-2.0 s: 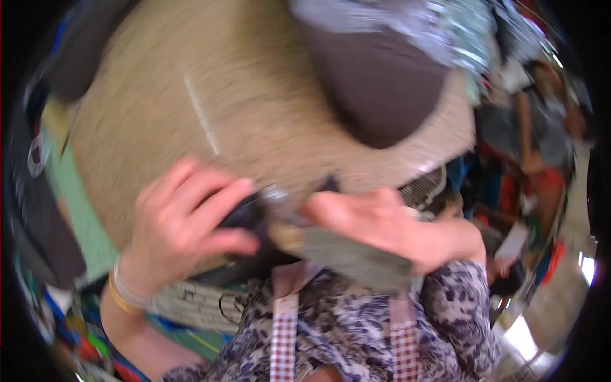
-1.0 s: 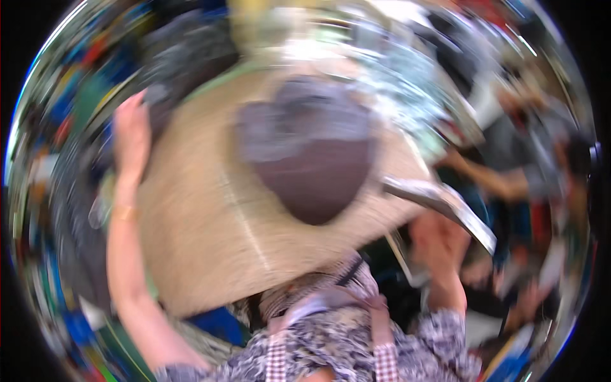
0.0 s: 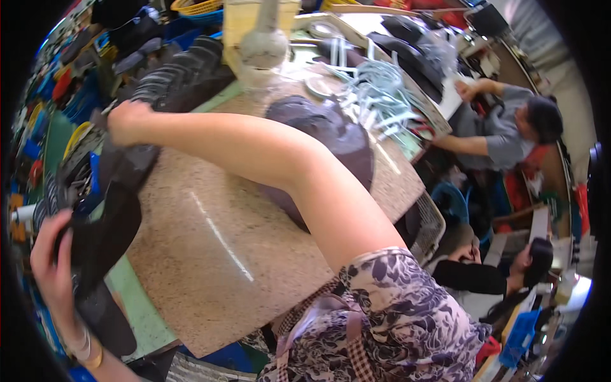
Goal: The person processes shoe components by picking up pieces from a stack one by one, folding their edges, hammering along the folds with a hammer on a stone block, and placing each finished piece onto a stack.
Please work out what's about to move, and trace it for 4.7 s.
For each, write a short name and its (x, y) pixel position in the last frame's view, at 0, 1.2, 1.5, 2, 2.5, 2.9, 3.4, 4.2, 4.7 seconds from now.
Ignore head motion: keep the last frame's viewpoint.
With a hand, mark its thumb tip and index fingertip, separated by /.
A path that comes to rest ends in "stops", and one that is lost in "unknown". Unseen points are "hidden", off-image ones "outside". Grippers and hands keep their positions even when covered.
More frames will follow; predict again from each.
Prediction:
metal hammer with wooden handle: (103, 120) (325, 302) (331, 279) (334, 286) (321, 280) (315, 271) (302, 274) (322, 275) (315, 278)
dark brown shoe upper piece: (100, 239) (291, 314) (293, 314) (298, 313) (295, 310) (299, 308) (297, 310) (304, 308) (303, 311)
left hand: (59, 239)/(60, 219) (267, 292)/(264, 275) (268, 298)/(266, 283) (266, 300)/(268, 286) (260, 301)/(256, 287) (261, 307)/(257, 297) (253, 301)/(249, 296) (261, 302)/(257, 291) (259, 301)/(250, 291)
right hand: (120, 137)/(123, 129) (334, 308)/(317, 292) (324, 296)/(315, 277) (331, 291)/(312, 281) (310, 284)/(308, 275) (310, 285)/(299, 273) (306, 287)/(292, 271) (306, 281)/(305, 272) (309, 278)/(301, 272)

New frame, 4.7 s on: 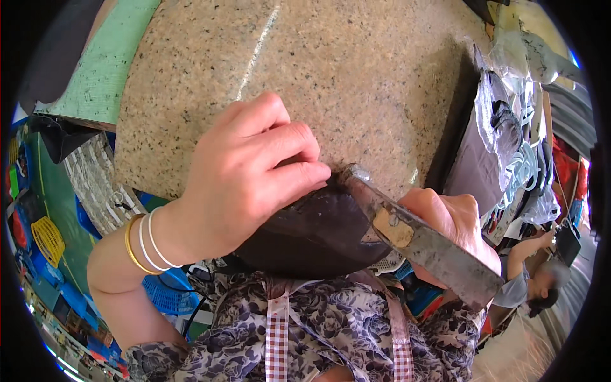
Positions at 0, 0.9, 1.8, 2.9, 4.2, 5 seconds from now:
metal hammer with wooden handle: (409, 237) (391, 243) (515, 230) (446, 184) outside outside
dark brown shoe upper piece: (310, 234) (334, 242) (495, 166) stops
left hand: (303, 182)/(318, 161) (303, 216)/(320, 196) (513, 72)/(530, 52) unknown
right hand: (395, 226)/(406, 215) (374, 228)/(389, 220) (504, 212)/(519, 216) (452, 178)/(466, 178) outside outside

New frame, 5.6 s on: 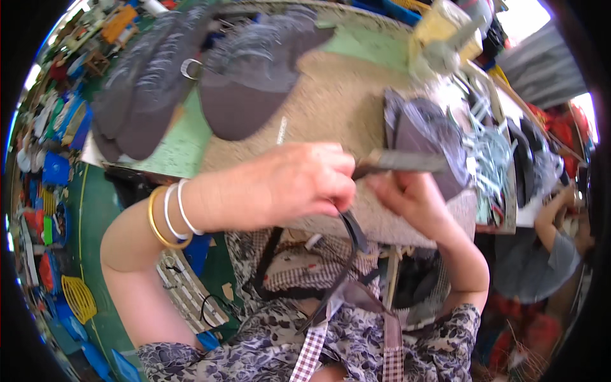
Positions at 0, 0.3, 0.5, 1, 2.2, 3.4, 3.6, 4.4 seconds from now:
metal hammer with wooden handle: (393, 160) (459, 172) (473, 173) (381, 246) (385, 241) (372, 213) (367, 226) (355, 218)
dark brown shoe upper piece: (348, 229) (324, 206) (354, 244) (319, 239) (328, 233) (313, 227) (300, 228) (297, 228)
left hand: (341, 217)/(342, 202) (362, 178)/(364, 170) (356, 178)/(358, 174) (341, 210)/(345, 197) (320, 216)/(334, 204) (302, 218)/(301, 208) (296, 219)/(296, 208) (293, 231)/(292, 211)
right hand: (373, 179)/(368, 169) (441, 187)/(435, 183) (450, 189)/(446, 185) (377, 260)/(373, 229) (373, 244)/(375, 227) (353, 226)/(360, 211) (356, 228)/(357, 216) (346, 228)/(342, 210)

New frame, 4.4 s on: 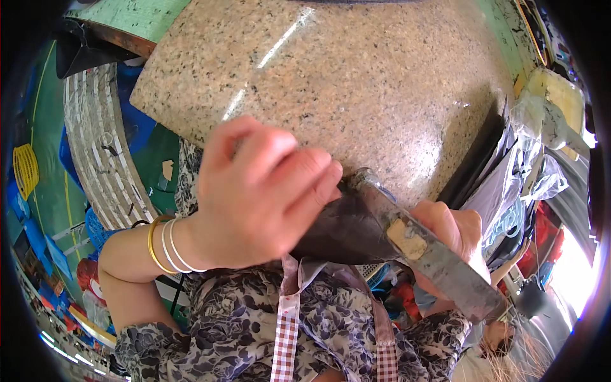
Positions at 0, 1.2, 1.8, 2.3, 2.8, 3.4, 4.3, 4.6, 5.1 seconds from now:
metal hammer with wooden handle: (418, 246) (483, 225) (523, 168) outside (522, 172) (365, 256) (388, 233) (392, 238) (385, 238)
dark brown shoe upper piece: (344, 229) (359, 231) (509, 164) stops
dark brown shoe upper piece: (531, 36) (531, 36) hidden hidden (280, 159) (333, 211) (303, 200) (305, 198) (300, 200)
left hand: (313, 198)/(334, 177) (374, 240)/(372, 214) outside unknown
right hand: (396, 243)/(410, 224) (463, 231)/(469, 224) (496, 168)/(507, 146) outside (484, 183)/(490, 154) (354, 268)/(371, 238) (356, 239)/(377, 220) (359, 240)/(384, 224) (364, 235)/(388, 221)

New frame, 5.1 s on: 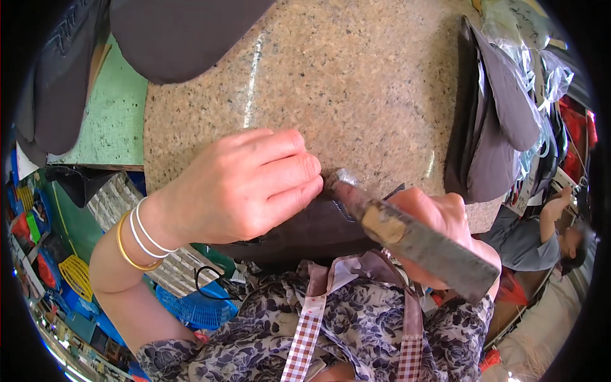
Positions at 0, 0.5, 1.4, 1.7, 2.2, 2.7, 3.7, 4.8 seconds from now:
metal hammer with wooden handle: (401, 233) (397, 235) (398, 235) (396, 228) (398, 220) (382, 233) (377, 245) hidden
dark brown shoe upper piece: (305, 237) (311, 235) (295, 228) (309, 238) (301, 228) (284, 232) (304, 236) (452, 212)
left hand: (296, 197)/(312, 180) (297, 193)/(308, 179) (258, 205)/(270, 189) (285, 192)/(290, 180) (274, 198)/(269, 185) (264, 203)/(259, 187) (263, 224)/(259, 198) (432, 210)/(451, 201)
right hand: (382, 236)/(396, 218) (373, 237)/(384, 215) (354, 223)/(365, 211) (374, 221)/(382, 211) (369, 224)/(373, 210) (361, 231)/(368, 213) (349, 233)/(350, 216) (565, 238)/(556, 217)

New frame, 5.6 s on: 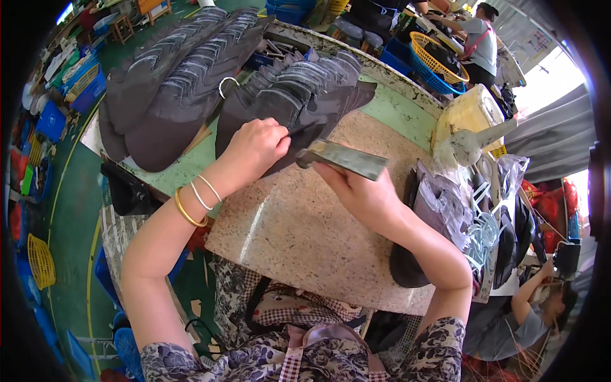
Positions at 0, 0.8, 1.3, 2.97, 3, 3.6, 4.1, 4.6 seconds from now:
metal hammer with wooden handle: (339, 157) (347, 118) (377, 285) (367, 290) (368, 290) (360, 277) (343, 274) (349, 276)
dark brown shoe upper piece: (260, 129) (247, 239) (299, 274) (297, 284) (295, 283) (295, 282) (289, 280) (288, 280)
left hand: (285, 137)/(278, 133) (236, 248)/(245, 213) (318, 244)/(338, 228) (301, 257)/(315, 247) (301, 258)/(315, 249) (288, 258)/(301, 247) (280, 256)/(288, 245) (280, 251)/(289, 240)
right hand: (319, 167)/(319, 153) (332, 137)/(335, 141) (366, 295)/(363, 281) (348, 293)/(353, 282) (350, 292)/(354, 281) (349, 280)/(352, 273) (336, 272)/(344, 261) (339, 277)/(342, 268)

